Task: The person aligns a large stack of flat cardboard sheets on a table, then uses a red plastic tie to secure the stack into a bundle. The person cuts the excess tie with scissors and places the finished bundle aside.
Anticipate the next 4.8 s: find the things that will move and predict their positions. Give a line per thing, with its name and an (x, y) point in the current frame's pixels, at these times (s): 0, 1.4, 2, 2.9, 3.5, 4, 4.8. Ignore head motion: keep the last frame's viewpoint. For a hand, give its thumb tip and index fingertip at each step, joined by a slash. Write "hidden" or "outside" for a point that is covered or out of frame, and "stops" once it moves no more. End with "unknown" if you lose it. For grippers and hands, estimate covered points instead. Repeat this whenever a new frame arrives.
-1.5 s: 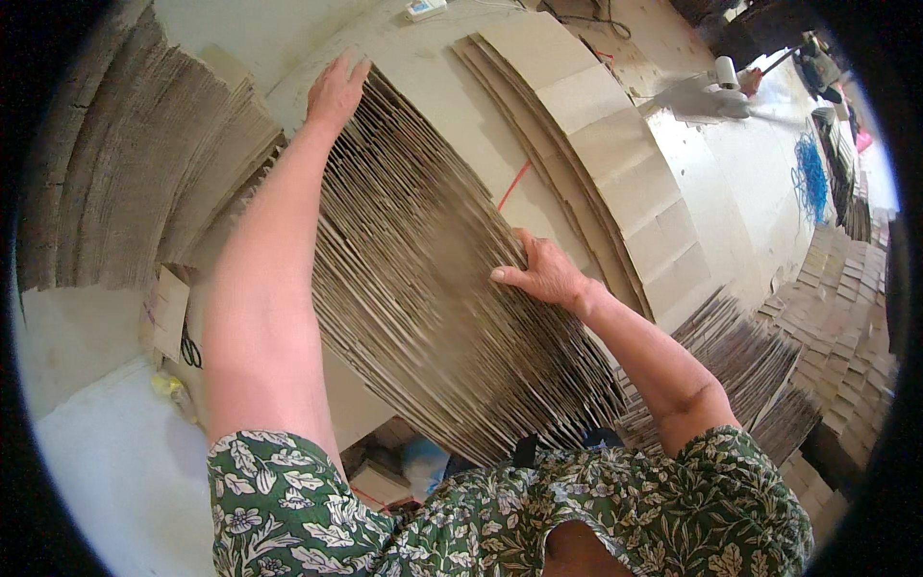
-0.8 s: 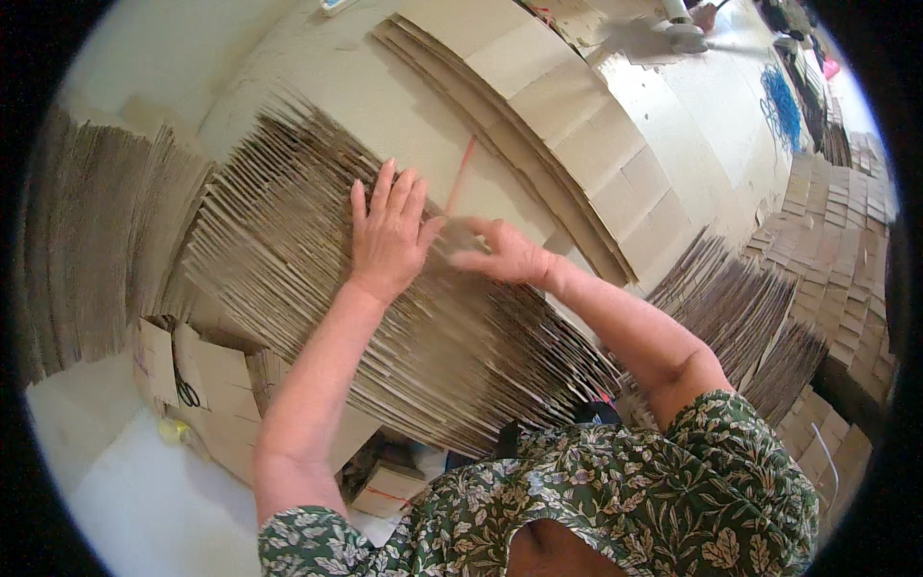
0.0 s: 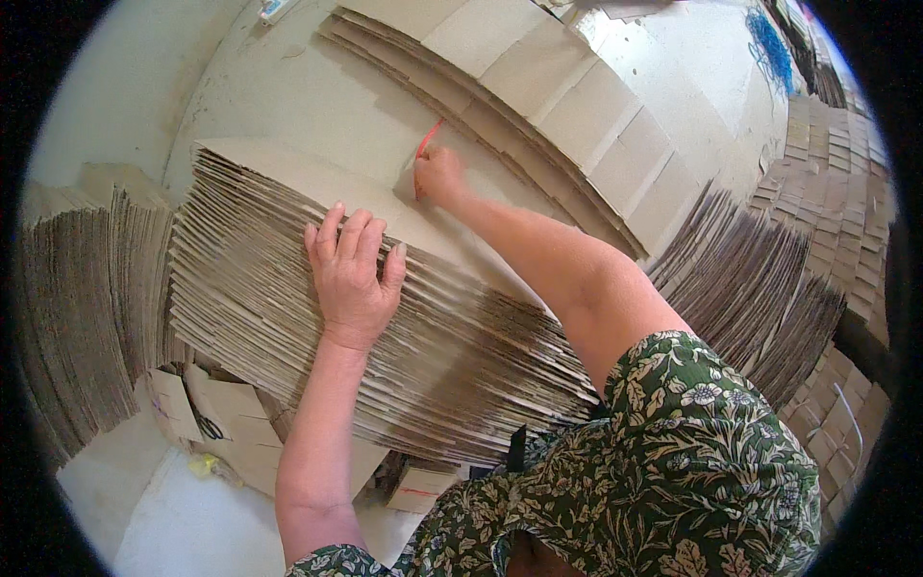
large stack of flat cardboard sheets: (368, 310) (370, 317) (357, 343) (361, 314) stops
red plastic tie: (427, 144) (324, 183) (309, 315) (330, 354) (327, 352) (344, 317) (342, 327)
red plastic tie: hidden hidden (288, 422) (288, 422) (333, 416) (313, 470) (313, 470)
left hand: (399, 250)/(380, 223) (403, 228)/(386, 207) (391, 318)/(367, 302) (347, 337)/(335, 328) (378, 352)/(378, 346) (320, 316)/(309, 309) (372, 379)/(369, 376)
right hand: (419, 166)/(421, 168) (351, 212)/(351, 223) (324, 323)/(327, 312) (334, 365)/(329, 365) (325, 360)/(317, 362) stops

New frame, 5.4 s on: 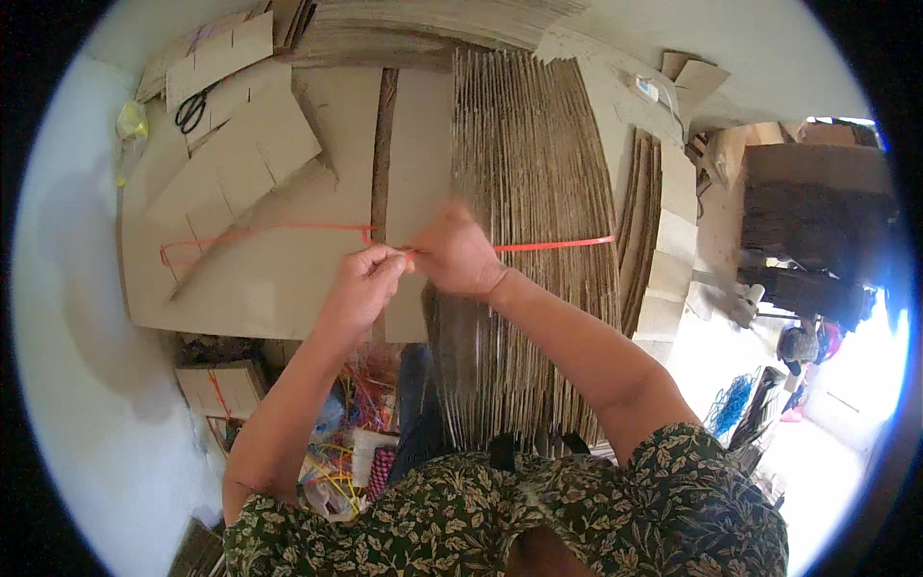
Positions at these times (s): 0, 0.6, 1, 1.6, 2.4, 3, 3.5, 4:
red plastic tie: (425, 251) (440, 246) (433, 252) (452, 250) (460, 241) (480, 247) (475, 248) (472, 247)
left hand: (404, 253)/(413, 272) (416, 264)/(421, 246) (413, 249)/(413, 241) (396, 235)/(402, 254) (415, 222)/(409, 224) (426, 234)/(421, 227) (395, 206)/(390, 209) (448, 248)/(445, 234)
right hand: (422, 255)/(414, 246) (425, 261)/(418, 262) (425, 263)/(415, 255) (467, 247)/(465, 247) (481, 234)/(481, 257) (512, 254)/(503, 274) (532, 234)/(531, 258) (528, 232)/(526, 254)

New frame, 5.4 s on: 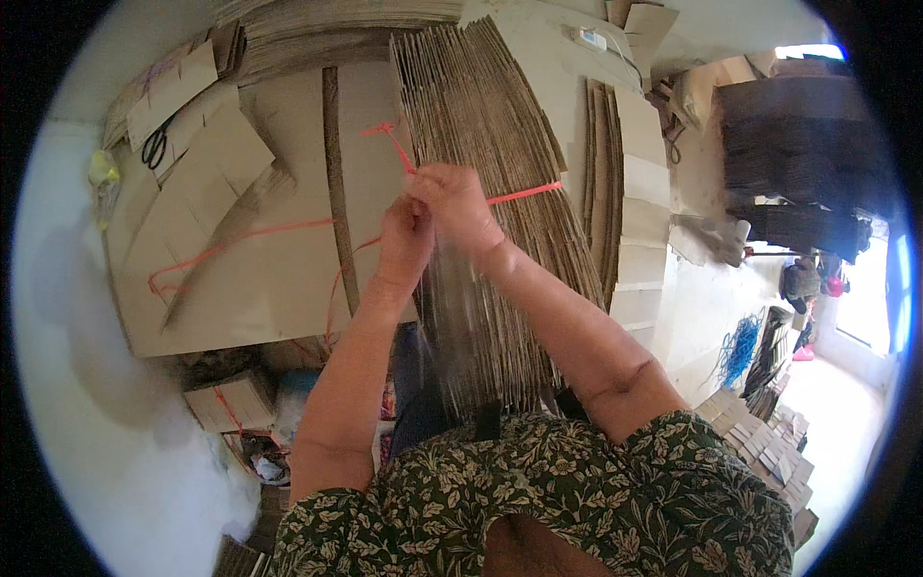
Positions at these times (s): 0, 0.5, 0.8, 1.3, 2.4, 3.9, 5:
large stack of flat cardboard sheets: (483, 209) (483, 209) (483, 209) (483, 209) (483, 209) (509, 252) (456, 236)
red plastic tie: (430, 202) (417, 212) (413, 214) (423, 224) (447, 215) (407, 203) (407, 203)
red plastic tie: (335, 288) (335, 288) (335, 288) (335, 288) hidden hidden (644, 255)
left hand: (428, 200)/(427, 213) (378, 216)/(384, 235) (357, 186)/(382, 197) (416, 219)/(417, 214) (386, 215)/(380, 209) (525, 338)/(514, 327) (532, 328)/(517, 323)
right hand: (428, 169)/(426, 181) (416, 217)/(415, 214) (416, 230)/(418, 225) (422, 218)/(415, 208) (525, 235)/(531, 230) (466, 325)/(469, 328) (574, 256)/(561, 258)

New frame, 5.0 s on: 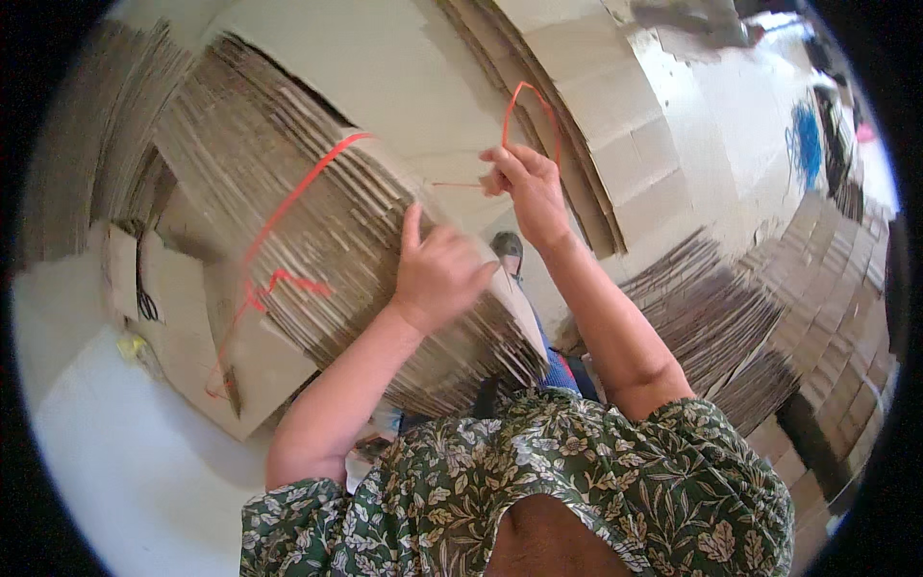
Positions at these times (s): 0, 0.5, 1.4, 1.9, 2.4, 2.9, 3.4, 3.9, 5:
large stack of flat cardboard sheets: (339, 231) (348, 227) (375, 210) (375, 210) (375, 210) (381, 210) (388, 211) (397, 216) (397, 216)
red plastic tie: (508, 130) (459, 209) (380, 294) (392, 290) (382, 302) (440, 138) (294, 239) (363, 331) (322, 314)
left hand: (488, 266)/(466, 269) (493, 246)/(489, 233) (339, 285)/(330, 276) (362, 284)/(364, 282) (348, 279)/(362, 278) (352, 279)/(365, 280) (335, 276)/(344, 280) (329, 277)/(349, 281) (349, 349)/(360, 349)
right hand: (495, 153)/(484, 164) (472, 230)/(469, 229) (370, 312)/(358, 314) (372, 314)/(359, 315) (369, 324)/(359, 323) (470, 137)/(466, 142) (385, 166)/(399, 183) (361, 351)/(359, 343) (332, 310)/(325, 309)

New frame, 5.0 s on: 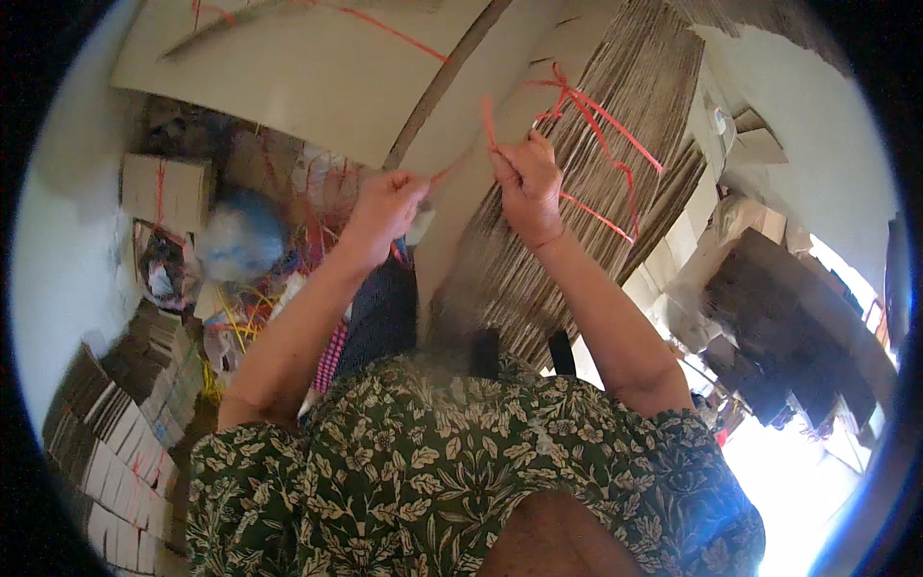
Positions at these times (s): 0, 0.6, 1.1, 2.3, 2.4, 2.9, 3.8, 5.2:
red plastic tie: (498, 151) (511, 117) (507, 120) (485, 138) (489, 137) (494, 153) (459, 143) (519, 154)
left hand: (426, 183)/(431, 196) (471, 91)/(470, 103) (401, 135)/(407, 142) (425, 212)/(428, 226) (426, 208)/(428, 223) (513, 18)/(527, 50) (475, 148)/(487, 142) (480, 131)/(474, 152)
right hand: (492, 157)/(494, 150) (512, 128)/(511, 119) (515, 129)/(510, 122) (507, 148)/(496, 136) (507, 149)/(495, 137) (484, 168)/(488, 161) (486, 162)/(480, 147) (534, 156)/(515, 176)

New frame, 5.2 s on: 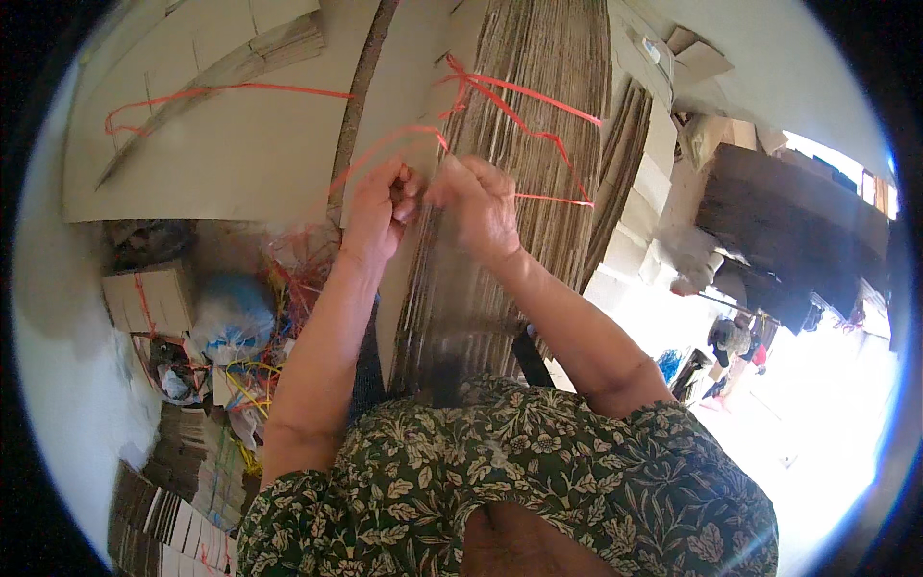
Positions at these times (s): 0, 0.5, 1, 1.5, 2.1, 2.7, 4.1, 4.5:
red plastic tie: (440, 166) (454, 194) (453, 201) (461, 204) (438, 187) (439, 193) (445, 191) (436, 194)
left hand: (396, 156)/(398, 179) (383, 155)/(394, 177) (399, 136)/(398, 158) (398, 139)/(397, 162) (430, 175)/(427, 192) (421, 171)/(421, 193) (434, 203)/(441, 196) (418, 197)/(422, 197)
right hand: (451, 164)/(440, 190) (482, 158)/(483, 187) (480, 176)/(483, 210) (500, 184)/(502, 203) (445, 196)/(440, 187) (440, 202)/(435, 194) (451, 206)/(451, 194) (440, 214)/(433, 200)

